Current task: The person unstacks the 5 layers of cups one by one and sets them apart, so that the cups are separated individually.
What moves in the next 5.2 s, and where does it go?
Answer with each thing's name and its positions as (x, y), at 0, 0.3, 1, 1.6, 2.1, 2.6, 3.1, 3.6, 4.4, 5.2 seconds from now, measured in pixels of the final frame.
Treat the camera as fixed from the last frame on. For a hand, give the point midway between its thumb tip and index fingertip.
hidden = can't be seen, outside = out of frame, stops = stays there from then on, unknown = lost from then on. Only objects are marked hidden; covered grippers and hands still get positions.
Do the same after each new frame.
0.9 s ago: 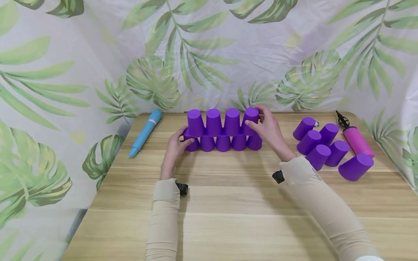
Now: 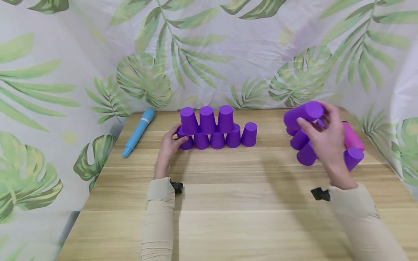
purple cup: (303, 115) (340, 130) (339, 164) (332, 165) (331, 165) stops
purple cup: (225, 119) (225, 119) (225, 119) (225, 119) (225, 119) (225, 119) (225, 119) (225, 119) (225, 119) (270, 105)
right hand: (298, 112) (336, 126) (335, 158) (327, 158) (326, 158) (325, 158) (326, 139) (237, 112) (216, 112) (263, 99)

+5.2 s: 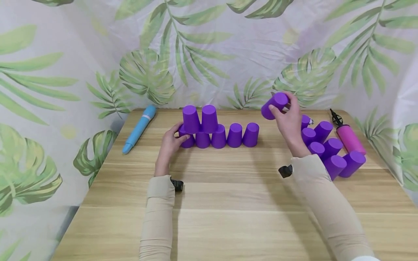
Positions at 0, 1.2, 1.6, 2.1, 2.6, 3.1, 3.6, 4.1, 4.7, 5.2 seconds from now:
purple cup: (274, 106) (282, 130) stops
purple cup: (210, 119) (210, 119) (210, 119) (210, 119) (209, 118) (218, 109) (272, 113) (287, 137) (289, 147) (289, 146)
right hand: (267, 100) (276, 124) (272, 112) (224, 102) (200, 111) (209, 104) (264, 107) (281, 131) (283, 140) (282, 140)

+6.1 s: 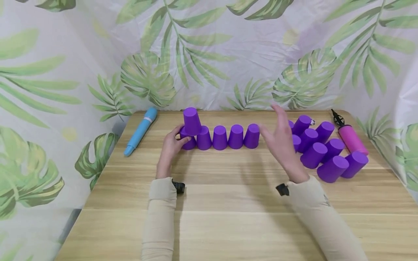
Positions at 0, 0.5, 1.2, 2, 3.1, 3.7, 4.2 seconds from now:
purple cup: (192, 121) (192, 121) (191, 119) (219, 110) (278, 130) (301, 157) (300, 160)
right hand: (256, 114) (195, 107) (181, 114) (209, 104) (269, 124) (296, 150) (295, 154)

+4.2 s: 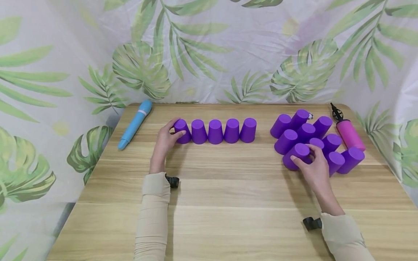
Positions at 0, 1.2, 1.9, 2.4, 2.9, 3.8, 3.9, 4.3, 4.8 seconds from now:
purple cup: (248, 130) (248, 130) (248, 131) (248, 131) (260, 131) (324, 140) (334, 141) (364, 153) (374, 168)
right hand: (291, 150) (256, 127) (241, 122) (241, 126) (251, 127) (314, 135) (324, 137) (354, 147) (363, 161)

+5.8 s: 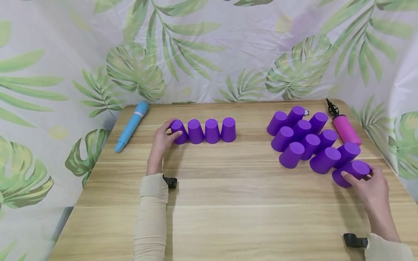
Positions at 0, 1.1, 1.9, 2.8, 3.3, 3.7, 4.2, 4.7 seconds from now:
purple cup: (228, 130) (228, 130) (229, 132) (290, 151) (327, 163) (316, 169) (311, 170) (310, 170)
right hand: (346, 168) (221, 121) (221, 128) (283, 147) (319, 159) (310, 163) (303, 164) (306, 154)

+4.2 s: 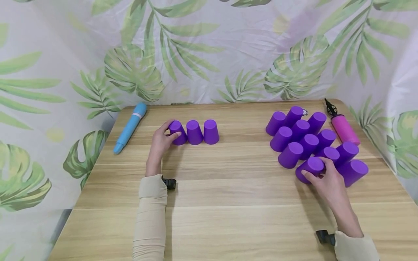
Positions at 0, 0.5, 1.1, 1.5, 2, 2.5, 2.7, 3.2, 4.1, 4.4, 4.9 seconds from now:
purple cup: (211, 132) (211, 132) (211, 132) (211, 131) (212, 131) (247, 129) (255, 128) stops
purple cup: (194, 132) (194, 132) (194, 132) (194, 132) (194, 132) (194, 132) (194, 132) (194, 132) (194, 132) (193, 132) (210, 130)
right hand: (302, 164) (305, 154) (214, 134) (200, 124) (204, 124) (240, 121) (248, 121) (251, 121) (188, 125) (184, 127) (203, 124)

